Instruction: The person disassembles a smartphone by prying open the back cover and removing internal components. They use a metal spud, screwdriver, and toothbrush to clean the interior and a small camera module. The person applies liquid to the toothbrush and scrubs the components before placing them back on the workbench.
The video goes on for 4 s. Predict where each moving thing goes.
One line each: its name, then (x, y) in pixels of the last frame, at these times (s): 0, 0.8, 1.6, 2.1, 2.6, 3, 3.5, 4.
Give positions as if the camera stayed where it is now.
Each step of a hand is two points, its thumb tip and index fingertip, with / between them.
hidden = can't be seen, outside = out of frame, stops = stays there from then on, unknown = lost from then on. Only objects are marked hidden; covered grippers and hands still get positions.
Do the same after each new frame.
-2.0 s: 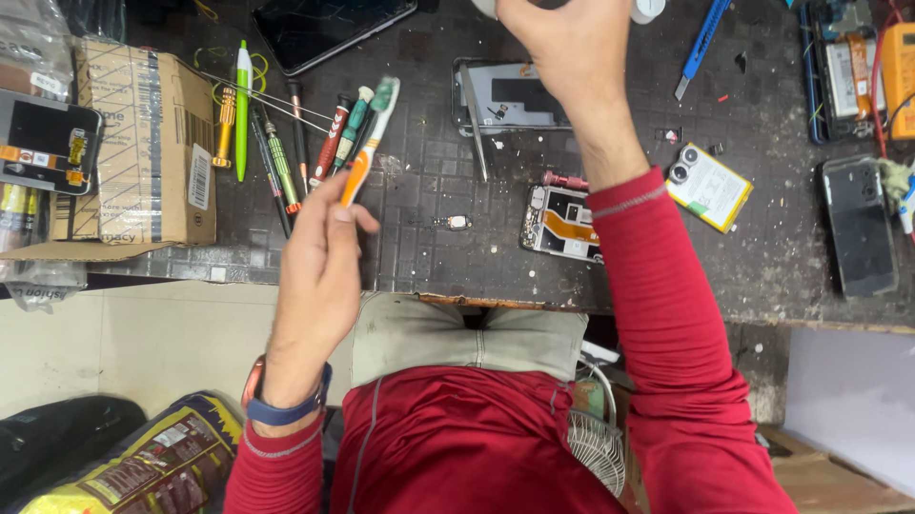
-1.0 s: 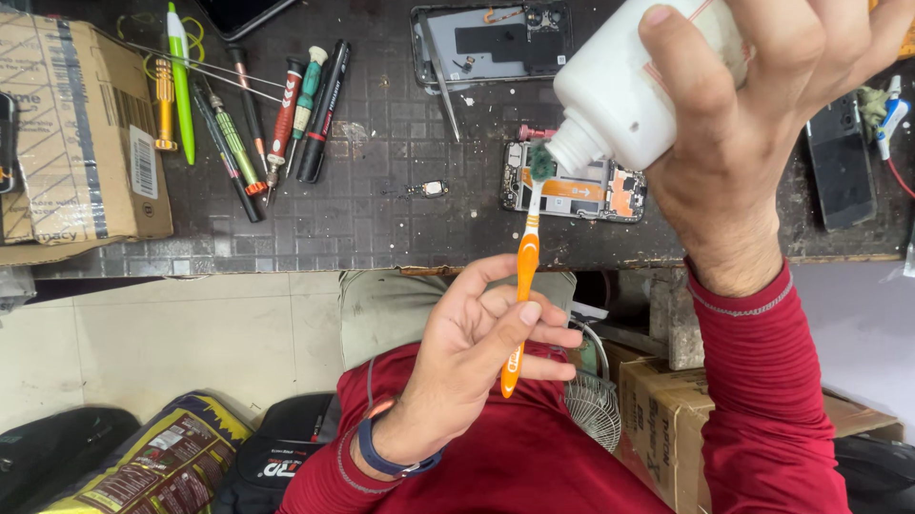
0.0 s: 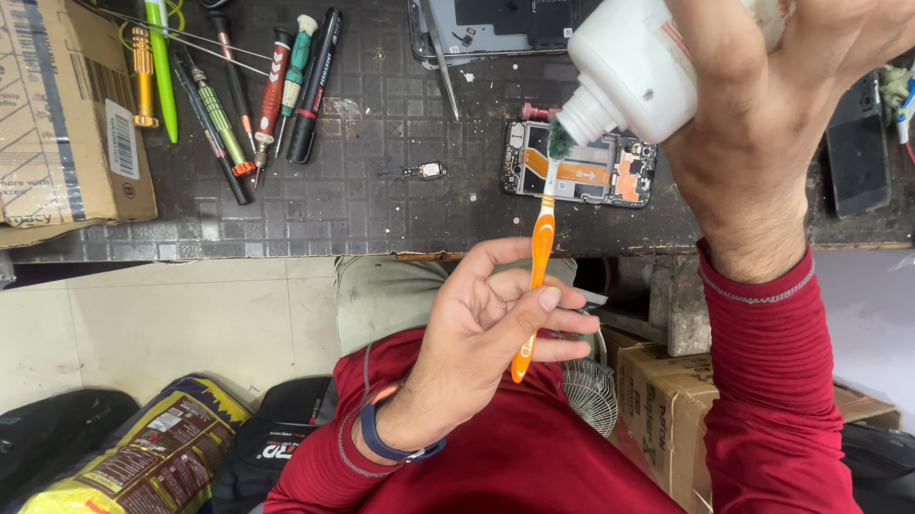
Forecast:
orange and white toothbrush: (543, 238) (543, 233) (546, 231) (525, 240) (524, 242) (582, 266) (577, 294) (581, 292)
small black phone module: (426, 171) (426, 171) (426, 171) (426, 171) (426, 171) (426, 171) (431, 166) (481, 219)
left hand: (541, 293)/(543, 248) (546, 289)/(547, 246) (548, 288)/(548, 244) (528, 301)/(525, 255) (529, 302)/(523, 261) (542, 309)/(549, 299) (421, 181)/(418, 147) (473, 233)/(486, 209)
right hand: (658, 78)/outside (689, 72)/(709, 5) (690, 83)/(730, 25) unknown

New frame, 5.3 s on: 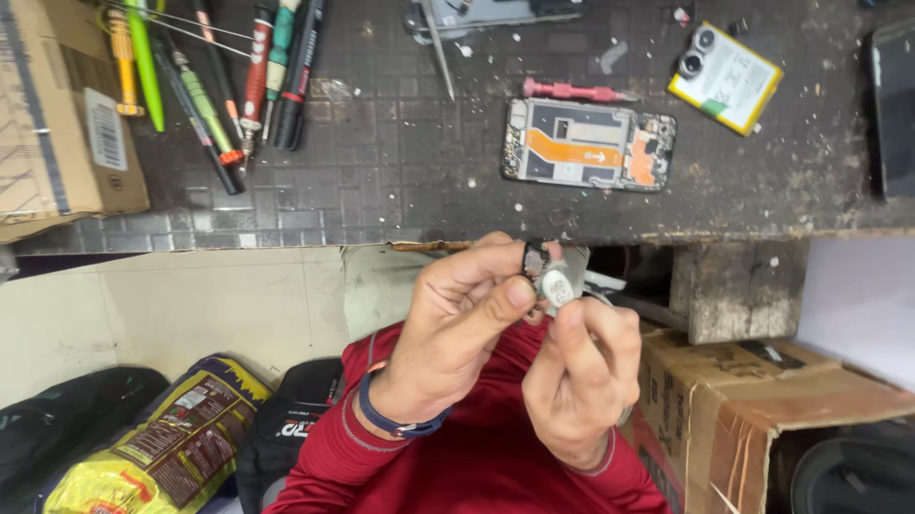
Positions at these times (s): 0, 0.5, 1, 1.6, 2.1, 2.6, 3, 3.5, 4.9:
orange and white toothbrush: (560, 300) (615, 338) (578, 290) (546, 311) (582, 303) (550, 305) (550, 306) (561, 294) (560, 290)
left hand: (527, 299)/(553, 265) (520, 289)/(556, 254) (528, 298)/(562, 258) (504, 283)/(535, 245) (514, 294)/(540, 254) (521, 297)/(542, 261) (511, 296)/(537, 255) (518, 288)/(553, 251) (529, 289)/(530, 257)
right hand: (562, 307)/(572, 300) (601, 328)/(634, 331) (578, 307)/(588, 304) (556, 320)/(563, 314) (574, 311)/(586, 309) (555, 319)/(567, 316) (555, 328)/(571, 318) (564, 315)/(579, 304) (570, 304)/(581, 293)

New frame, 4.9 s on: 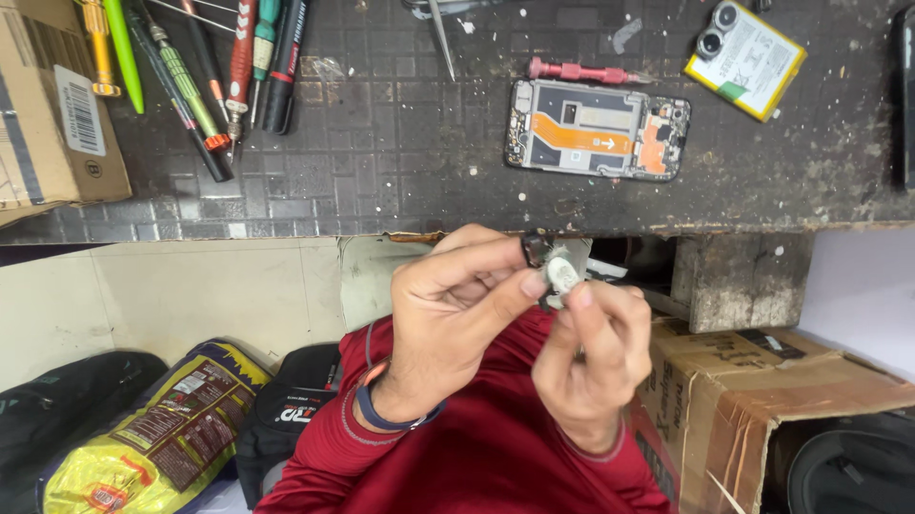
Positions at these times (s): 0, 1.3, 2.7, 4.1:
orange and white toothbrush: (565, 284) (544, 260) (590, 273) (578, 328)
small black phone module: (536, 254) (518, 234) (529, 239) (531, 289)
left hand: (532, 284)/(535, 250) (525, 262)/(525, 210) (511, 237)/(528, 192) (518, 285)/(494, 287)
right hand: (575, 298)/(587, 289) (553, 283)/(566, 257) (586, 285)/(604, 271) (562, 329)/(599, 324)

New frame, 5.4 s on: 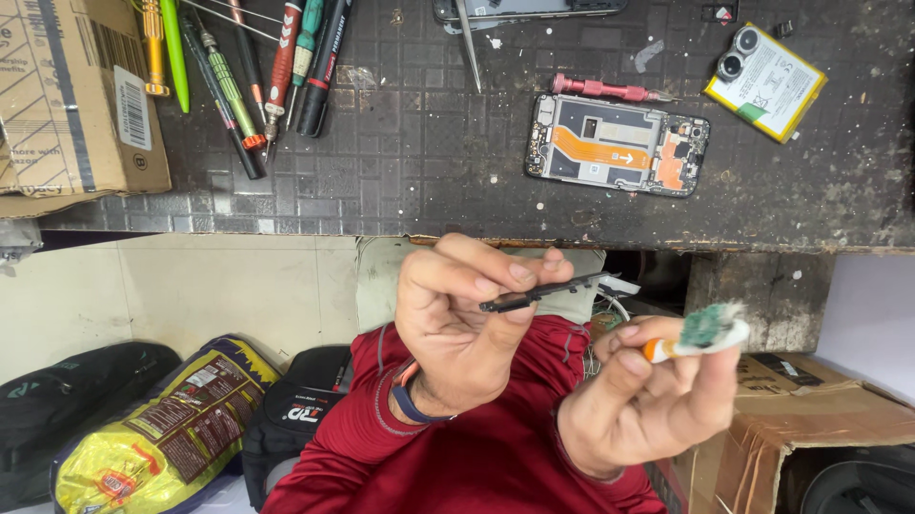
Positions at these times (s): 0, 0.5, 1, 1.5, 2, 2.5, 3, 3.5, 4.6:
orange and white toothbrush: (669, 348) (573, 284) (570, 275) (605, 279) (567, 263) (619, 326) (725, 79) hidden (624, 102)
small black phone module: (536, 293) (528, 274) (526, 264) (546, 243) (524, 242) (576, 280) (646, 54) (646, 54) hidden
left hand: (524, 297)/(483, 280) (521, 287)/(498, 273) (526, 270)/(501, 260) (523, 255)/(501, 239) (512, 252)/(490, 236) (549, 287)/(531, 268) (530, 256)/(511, 225) (519, 245)/(498, 216) (517, 224)/(491, 189)
right hand: (637, 349)/(735, 347) (567, 303)/(586, 297) (586, 299)/(592, 282) (600, 307)/(613, 284) (584, 312)/(592, 287) (583, 323)/(622, 295) (695, 79)/(696, 93) unknown

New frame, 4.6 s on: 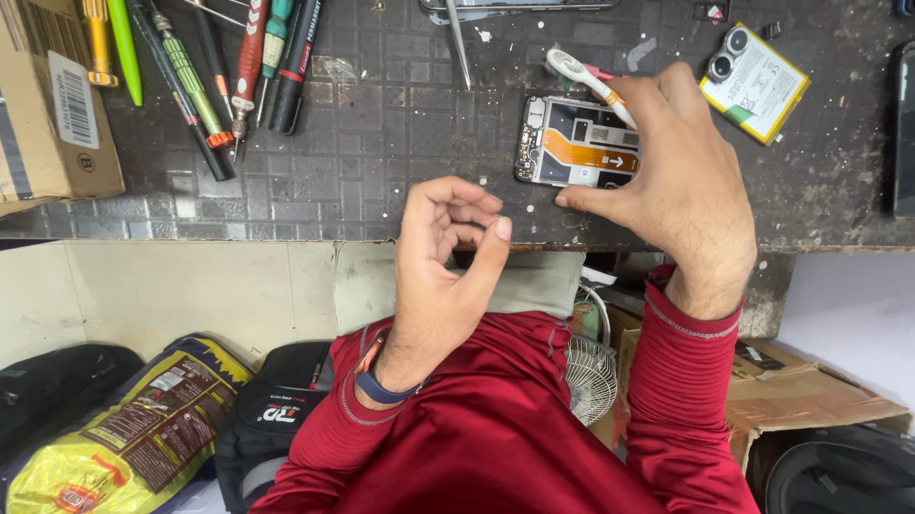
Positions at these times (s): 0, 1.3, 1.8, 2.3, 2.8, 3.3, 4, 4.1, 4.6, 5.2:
orange and white toothbrush: (612, 100) (771, 373) (582, 326) (579, 375) (694, 419) (675, 407) (586, 377) (533, 408) (576, 355) (543, 348)
opened smartphone with orange flex cable: (600, 147) (518, 148) (506, 164) (502, 177) (487, 197) (499, 214) (517, 215) (510, 211) (502, 204) (510, 196)
left hand: (504, 225)/(477, 189) (517, 177)/(572, 97) (521, 213)/(568, 138) (529, 232)/(571, 145) (507, 253)/(567, 167) (523, 279)/(582, 170) (554, 290)/(583, 202) (553, 288)/(583, 202) (535, 260)/(562, 168) (456, 245)/(550, 156)
right hand: (569, 207)/(612, 89) (697, 328)/(821, 281) (559, 354)/(593, 312) (566, 381)/(596, 334) (638, 427)/(763, 415) (629, 421)/(745, 405) (578, 403)/(595, 373) (567, 410)/(582, 385) (571, 388)/(595, 355) (555, 392)/(575, 358)

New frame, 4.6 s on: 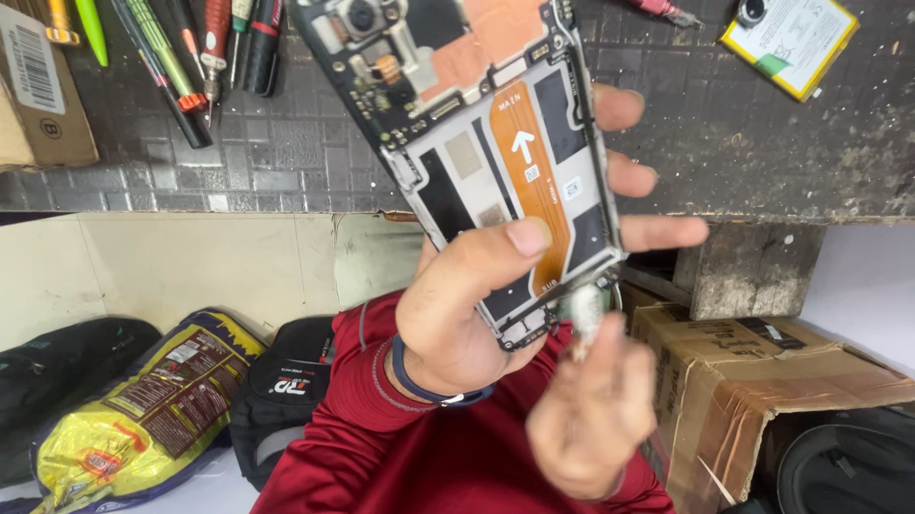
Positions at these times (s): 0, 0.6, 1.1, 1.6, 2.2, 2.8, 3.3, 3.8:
orange and white toothbrush: (582, 333) (546, 325) (593, 358) (503, 367) (517, 333) (589, 332) (496, 361) (567, 383)
opened smartphone with orange flex cable: (483, 160) (487, 145) (457, 133) (459, 121) (463, 127) (473, 165) (480, 175) (496, 177)
left hand: (529, 228)/(563, 123) (432, 209)/(550, 110) (368, 163)/(515, 87) (372, 153)/(514, 93) (374, 142)/(516, 91) (374, 145)/(495, 106) (396, 142)/(520, 107) (420, 135)/(509, 146)
right hand: (576, 367)/(602, 334) (558, 371)/(580, 336) (571, 358)/(591, 328) (538, 366)/(547, 333) (555, 362)/(570, 321) (561, 370)/(586, 343) (531, 384)/(539, 356) (556, 389)/(592, 357)

